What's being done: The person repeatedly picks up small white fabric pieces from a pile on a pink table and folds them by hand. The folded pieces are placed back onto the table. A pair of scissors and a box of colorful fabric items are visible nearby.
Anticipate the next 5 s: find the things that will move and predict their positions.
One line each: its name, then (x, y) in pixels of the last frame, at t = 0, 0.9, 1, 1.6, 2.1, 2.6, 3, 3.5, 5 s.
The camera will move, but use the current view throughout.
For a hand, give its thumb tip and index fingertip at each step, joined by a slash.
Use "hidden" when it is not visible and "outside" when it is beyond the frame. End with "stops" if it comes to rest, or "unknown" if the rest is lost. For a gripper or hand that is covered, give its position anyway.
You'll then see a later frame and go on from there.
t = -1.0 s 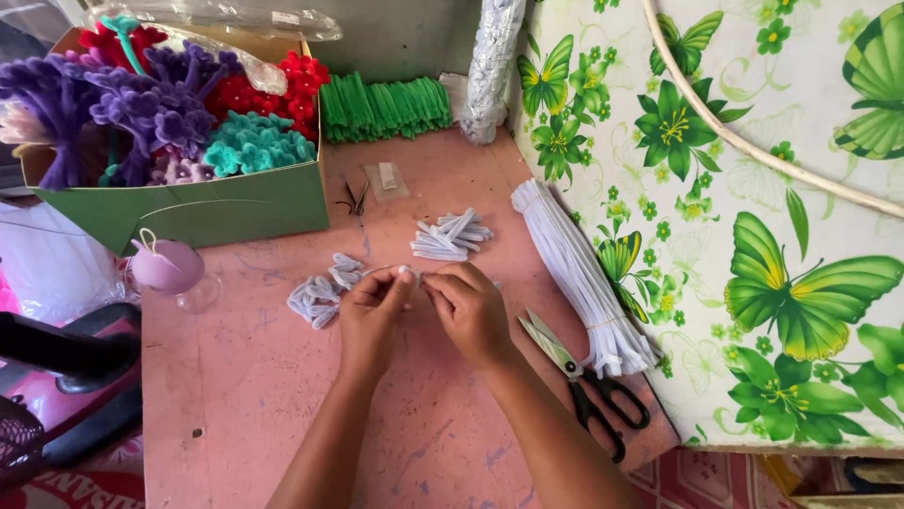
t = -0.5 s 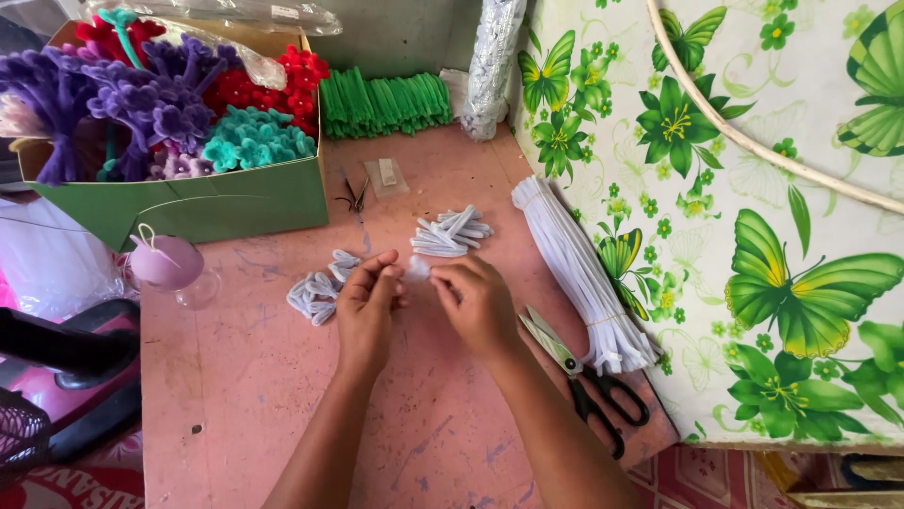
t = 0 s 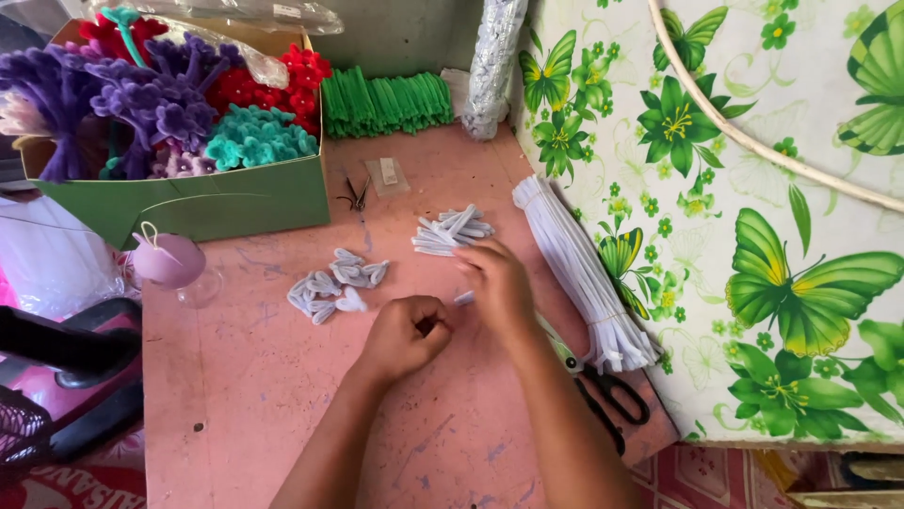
short white pipe cleaner piece: (463, 298) (437, 263) (442, 262) (452, 266) (431, 259) (436, 268) (437, 271) (445, 266) (439, 262)
left hand: (446, 331)/(452, 330) (444, 291)/(439, 290) (439, 288)/(436, 288) (439, 296)/(440, 296) (426, 276)/(426, 283) (428, 284)/(425, 290) (420, 282)/(422, 289) stops
right hand: (459, 260)/(452, 250) (434, 275)/(439, 269) (434, 273)/(441, 268) (470, 251)/(476, 237) (425, 287)/(430, 278) (430, 285)/(428, 259) (432, 285)/(427, 275) (433, 280)/(432, 291) (430, 278)/(427, 267)

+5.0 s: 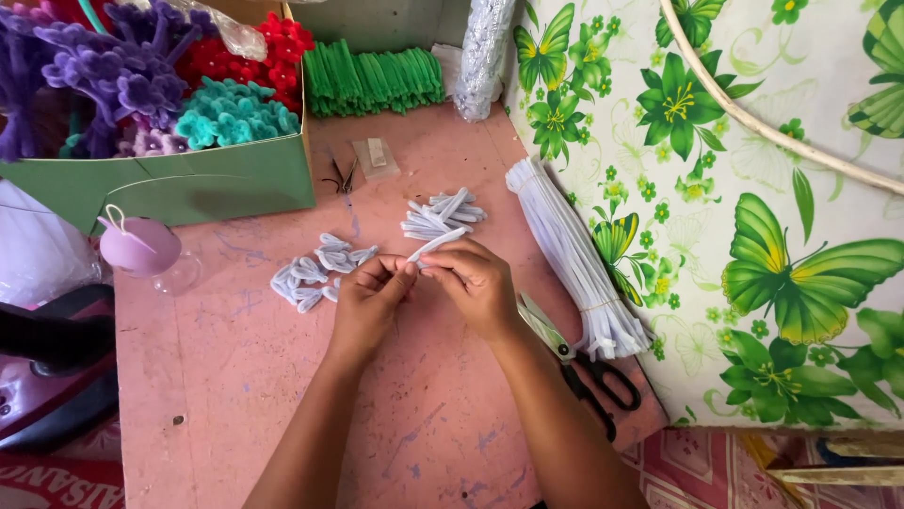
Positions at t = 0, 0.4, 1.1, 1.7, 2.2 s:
short white pipe cleaner piece: (429, 249) (437, 252) (431, 275) (421, 273) (428, 285)
left hand: (412, 264)/(409, 274) (420, 269)/(417, 272) (428, 275)/(421, 272) (408, 273)/(406, 277) (415, 275)/(414, 280)
right hand: (421, 266)/(417, 255) (445, 246)/(457, 237) (433, 271)/(421, 258) (434, 269)/(426, 249) (426, 267)/(424, 269)

